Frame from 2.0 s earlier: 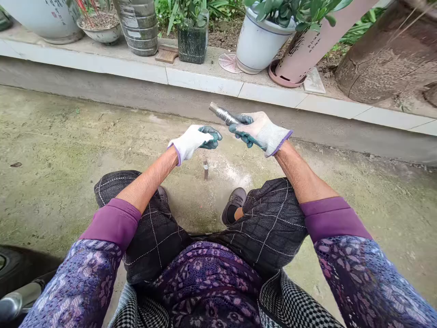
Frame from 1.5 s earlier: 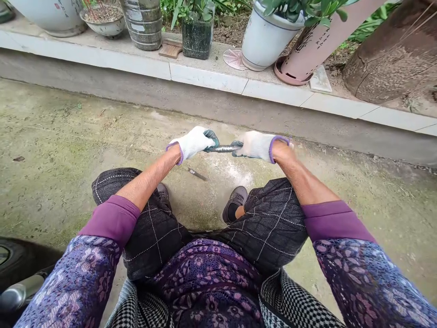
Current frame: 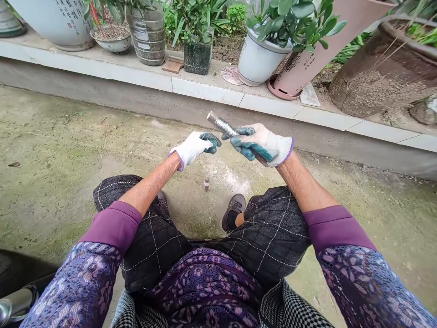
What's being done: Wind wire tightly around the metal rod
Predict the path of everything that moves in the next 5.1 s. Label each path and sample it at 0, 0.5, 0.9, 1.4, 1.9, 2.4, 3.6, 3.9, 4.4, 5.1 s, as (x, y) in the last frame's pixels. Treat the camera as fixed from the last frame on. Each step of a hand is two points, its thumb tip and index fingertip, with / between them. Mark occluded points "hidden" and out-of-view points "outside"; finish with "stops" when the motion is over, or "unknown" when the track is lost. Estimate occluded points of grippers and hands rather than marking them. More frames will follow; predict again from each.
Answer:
long rod with wire coil: (238, 138) (240, 143) (235, 143) (241, 145) (234, 151) (239, 157) (242, 147) (249, 134) (251, 123) (242, 142)
short stick wire spool: (206, 183) (200, 180) (198, 181) (203, 180) (200, 181) (203, 180) (195, 180) (195, 181) (193, 196) (199, 190)
left hand: (215, 147)/(219, 144) (214, 150)/(219, 150) (213, 145)/(217, 144) (216, 152)/(219, 153) (212, 149)/(216, 149) (212, 155)/(214, 157) (216, 152)/(217, 153) (215, 150)/(217, 151) (216, 149)/(218, 151) (215, 155)/(219, 157)
right hand: (228, 145)/(226, 144) (232, 152)/(234, 151) (226, 149)/(225, 148) (232, 152)/(234, 152) (224, 158)/(223, 156) (228, 166)/(232, 163) (233, 151)/(234, 150) (238, 139)/(239, 137) (239, 127)/(238, 126) (230, 149)/(230, 149)

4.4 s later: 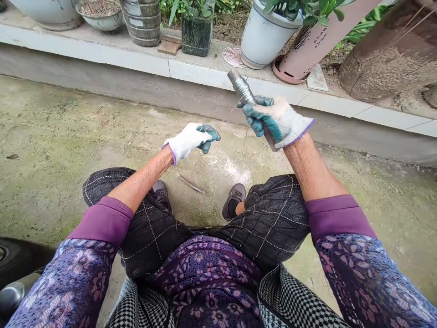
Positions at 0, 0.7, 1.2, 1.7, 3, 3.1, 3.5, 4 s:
long rod with wire coil: (253, 108) (243, 129) (239, 119) (242, 144) (236, 150) (238, 141) (233, 127) (234, 147)
short stick wire spool: (192, 185) (198, 179) (196, 180) (194, 181) (184, 179) (185, 179) (192, 176) (192, 177)
left hand: (216, 137)/(218, 139) (214, 143)/(219, 145) (216, 139)/(219, 141) (211, 146)/(215, 148) (206, 147)/(207, 149) (208, 145)/(211, 147) (209, 143)/(214, 144) (206, 148)/(211, 149)
right hand: (240, 112)/(239, 111) (230, 137)/(231, 137) (226, 127)/(226, 125) (232, 147)/(232, 147) (229, 155)/(229, 156) (229, 148)/(229, 148) (223, 135)/(223, 133) (228, 154)/(231, 151)

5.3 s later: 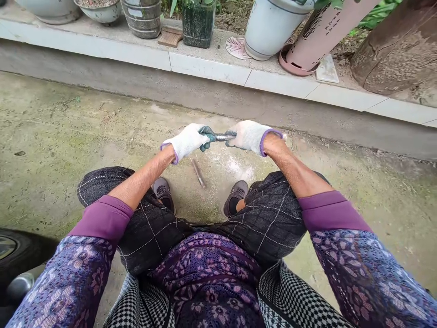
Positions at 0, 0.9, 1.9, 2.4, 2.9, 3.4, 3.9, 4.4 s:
long rod with wire coil: (240, 138) (238, 140) (239, 142) (233, 138) (233, 132) (234, 125) (229, 126) (239, 139)
short stick wire spool: (198, 173) (187, 167) (197, 172) (194, 165) (198, 172) (197, 163) (199, 172) (198, 171)
right hand: (229, 145)/(232, 145) (225, 145)/(229, 148) (228, 149)/(230, 148) (221, 147)/(220, 144) unknown

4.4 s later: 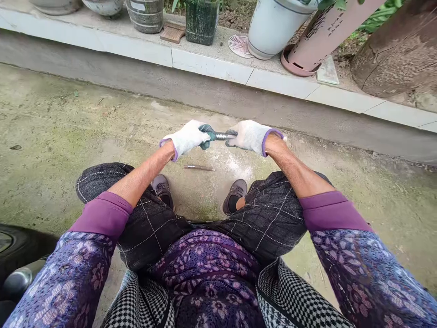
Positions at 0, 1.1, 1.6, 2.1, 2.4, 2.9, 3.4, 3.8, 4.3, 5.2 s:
long rod with wire coil: (240, 137) (240, 132) (234, 146) (230, 136) (228, 130) (227, 135) (229, 125) (230, 132) (242, 123) (232, 133)
left hand: (210, 140)/(214, 143) (212, 141)/(216, 143) (208, 141)/(212, 143) (208, 137)/(211, 140) (211, 131)/(211, 132) (213, 129)/(218, 121) (211, 128)/(213, 125) (209, 132)/(214, 130) (208, 135)/(213, 134) (212, 140)/(217, 140)
right hand: (230, 144)/(231, 145) (229, 140)/(229, 140) (224, 157)/(224, 153) unknown

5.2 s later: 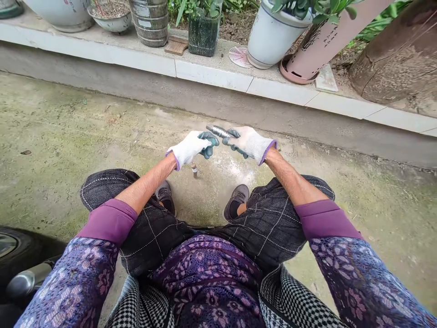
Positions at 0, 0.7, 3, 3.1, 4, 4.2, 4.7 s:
long rod with wire coil: (233, 138) (234, 151) hidden (234, 142) (199, 133) (201, 122) (185, 121)
short stick wire spool: (195, 170) (193, 168) (191, 169) (194, 170) (204, 159) (195, 160) (217, 172)
left hand: (213, 146)/(218, 146) (212, 153)/(215, 153) (209, 150)/(213, 151) (213, 145)/(215, 146) (214, 118)/(210, 117) (222, 114)/(217, 117) (205, 123)/(205, 118)
right hand: (223, 143)/(225, 144) (221, 160)/(226, 157) unknown

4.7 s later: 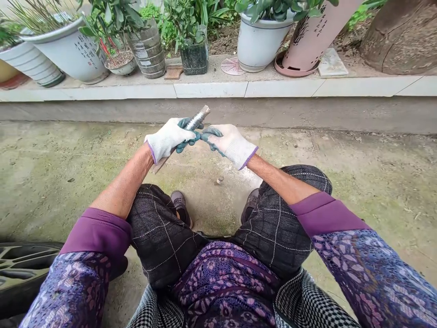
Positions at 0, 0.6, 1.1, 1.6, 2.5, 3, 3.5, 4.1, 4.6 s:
long rod with wire coil: (182, 138) (191, 160) (190, 143) (189, 143) (187, 141) (186, 151) (196, 158) (192, 145) (195, 150)
short stick wire spool: (219, 180) (221, 175) (220, 179) (230, 174) (218, 171) (214, 169) (221, 169) (219, 168) (225, 175)
left hand: (200, 137)/(201, 132) (201, 165)/(199, 163) (208, 148)/(205, 146) unknown
right hand: (203, 137)/(205, 141) (210, 140)/(211, 144) (210, 144)/(213, 149) (217, 130)/(217, 132) (214, 141)/(208, 143) (215, 147)/(214, 150) (219, 147)/(216, 150) (212, 149)/(212, 153) (216, 141)/(212, 144)

